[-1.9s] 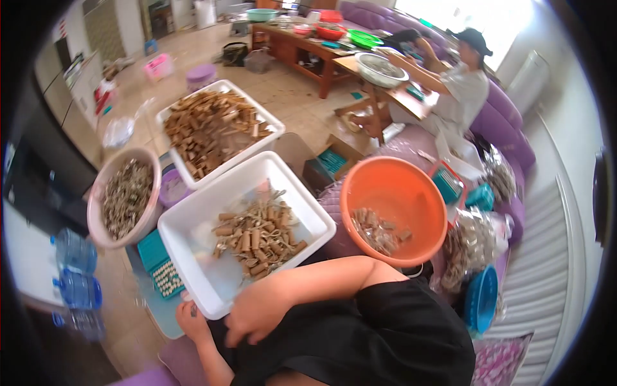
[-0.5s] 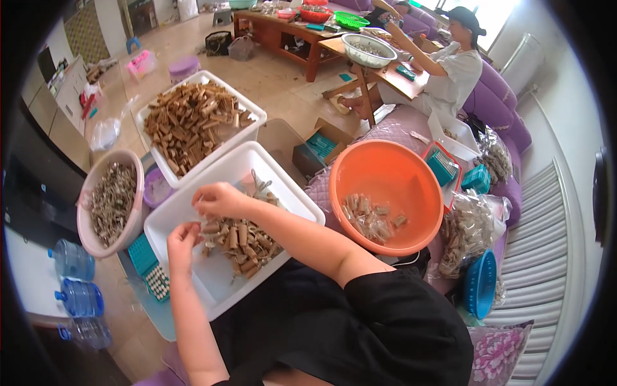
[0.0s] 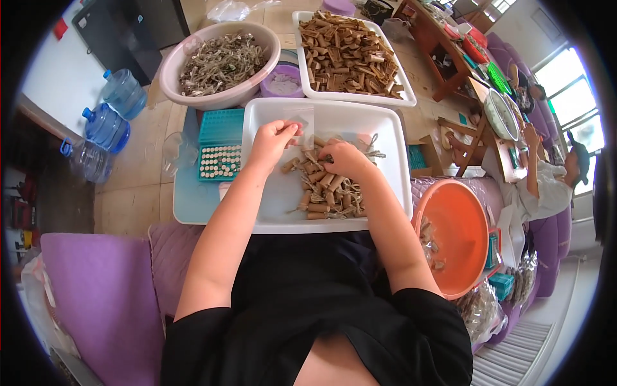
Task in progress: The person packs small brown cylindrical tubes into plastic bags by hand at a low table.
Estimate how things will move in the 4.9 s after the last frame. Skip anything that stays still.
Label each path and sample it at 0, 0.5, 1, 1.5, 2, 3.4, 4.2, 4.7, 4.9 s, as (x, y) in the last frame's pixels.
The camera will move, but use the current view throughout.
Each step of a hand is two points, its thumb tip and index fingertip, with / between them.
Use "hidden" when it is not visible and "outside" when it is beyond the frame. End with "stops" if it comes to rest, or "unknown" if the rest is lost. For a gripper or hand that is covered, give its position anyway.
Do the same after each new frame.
small clear plastic bag: (300, 127) (298, 136) (303, 139) (291, 138) (299, 138) (293, 137) (304, 140) (328, 150) (329, 151)
small brown tube with string: (326, 157) (324, 132) (344, 122) (338, 143) (338, 143) (338, 143) (338, 143) hidden hidden
small brown tube with string: hidden hidden hidden hidden hidden (341, 127) (377, 132) (337, 117) (341, 119)
left hand: (297, 126)/(301, 127) (292, 133)/(298, 135) (295, 132)/(300, 132) (282, 124)/(287, 124) (291, 128)/(296, 129) (284, 126)/(287, 125) (296, 130)/(301, 133) (323, 144)/(330, 148) (328, 151)/(332, 151)
right hand: (328, 165)/(321, 158) (323, 145)/(327, 138) (327, 132)/(326, 124) (336, 136)/(335, 130) (341, 153)/(345, 148) (334, 136)/(343, 122) (371, 134)/(378, 124) (345, 115)/(347, 105) (351, 115)/(351, 108)

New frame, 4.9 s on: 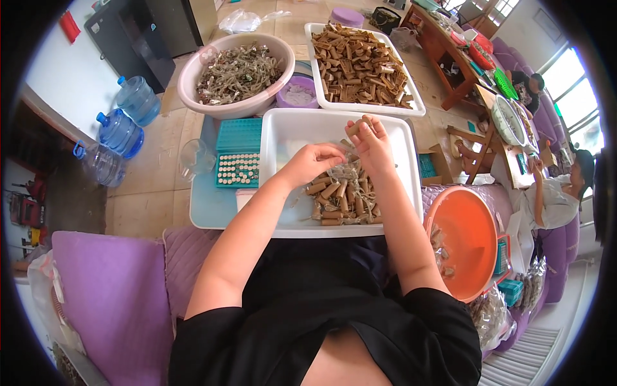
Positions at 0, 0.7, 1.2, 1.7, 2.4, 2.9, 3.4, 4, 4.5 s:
small clear plastic bag: (344, 159) (339, 144) (338, 146) (338, 160) (336, 151) (333, 153) (343, 148) (337, 149) (331, 149)
small brown tube with string: (355, 128) (345, 146) (355, 144) (351, 154) (346, 149) (346, 152) (347, 155) (341, 147) (332, 149)
left hand: (343, 159)/(346, 159) (333, 146)/(334, 144) (331, 150)/(331, 152) (336, 163)/(337, 160) (334, 143)/(337, 139) (331, 148)/(335, 139) (334, 145)/(342, 140) (326, 138)/(331, 134) (319, 138)/(324, 132)
right hand: (364, 125)/(364, 118) (348, 137)/(343, 131) (352, 135)/(351, 128) (352, 149)/(349, 142) (334, 155)/(336, 145) (338, 143)/(339, 135) (444, 137)/(459, 130) (343, 159)/(345, 156) (340, 152)/(339, 148)

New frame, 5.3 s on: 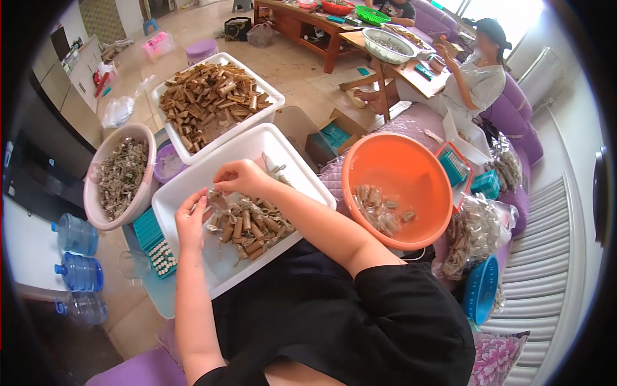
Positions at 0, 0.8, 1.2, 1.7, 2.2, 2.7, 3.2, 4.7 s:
small clear plastic bag: (216, 199) (219, 202) (210, 206) (214, 211) (213, 220) (254, 289) (351, 178) hidden
small brown tube with string: (218, 201) (222, 204) (213, 208) (216, 213) (216, 223) (259, 291) hidden hidden
left hand: (203, 197)/(205, 190) (207, 201)/(209, 191) (194, 200)/(196, 195) (204, 203)/(196, 207) (203, 218)/(187, 223) (247, 286)/(224, 289) (188, 294)/(184, 299) (178, 263)/(174, 257)
right hand: (218, 187)/(216, 182) (223, 189)/(215, 183) (220, 185)/(218, 187) (221, 189)/(224, 194) (209, 204)/(219, 212) (255, 287)/(266, 282) (350, 183)/(357, 185) (232, 205)/(230, 209)

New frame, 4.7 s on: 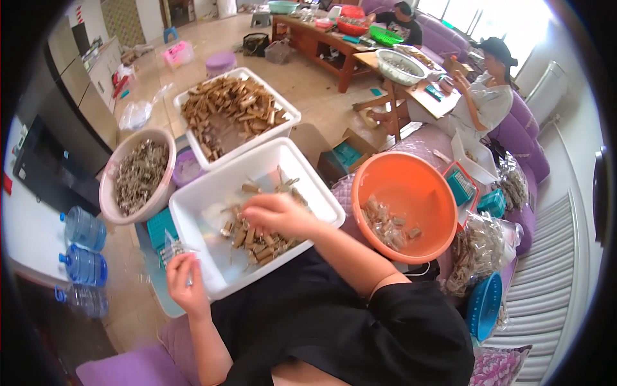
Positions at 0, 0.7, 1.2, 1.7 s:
small clear plastic bag: (174, 247) (227, 197) (219, 204) (223, 193)
left hand: (192, 262)/(188, 256) (235, 213)/(234, 206) (222, 218)/(220, 212) (225, 206)/(222, 198)
right hand: (249, 211)/(247, 215) (231, 198)/(214, 189) (231, 197)/(228, 196) (227, 187)/(221, 189)

